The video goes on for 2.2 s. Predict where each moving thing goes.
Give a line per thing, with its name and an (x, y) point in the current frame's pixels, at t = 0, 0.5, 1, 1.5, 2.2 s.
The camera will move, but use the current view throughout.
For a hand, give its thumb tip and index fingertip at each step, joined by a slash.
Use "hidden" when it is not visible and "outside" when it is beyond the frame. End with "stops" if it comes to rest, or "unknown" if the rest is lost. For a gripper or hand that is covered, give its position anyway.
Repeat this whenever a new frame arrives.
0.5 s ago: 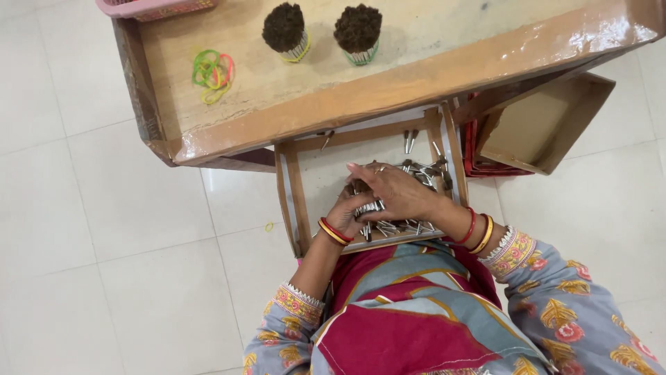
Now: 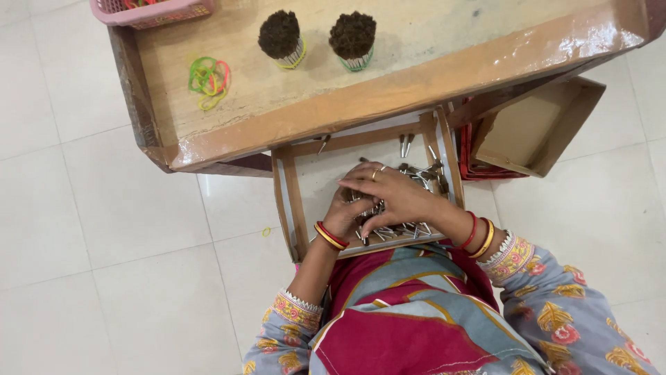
left hand: (373, 202)/(365, 163) (354, 183)/(357, 175) (367, 194)/(370, 168) (373, 197)/(361, 157) (357, 187)/(363, 175)
right hand: (363, 222)/(342, 179) (368, 196)/(357, 177) (360, 222)/(335, 170) (363, 210)/(347, 179) (361, 210)/(347, 181)

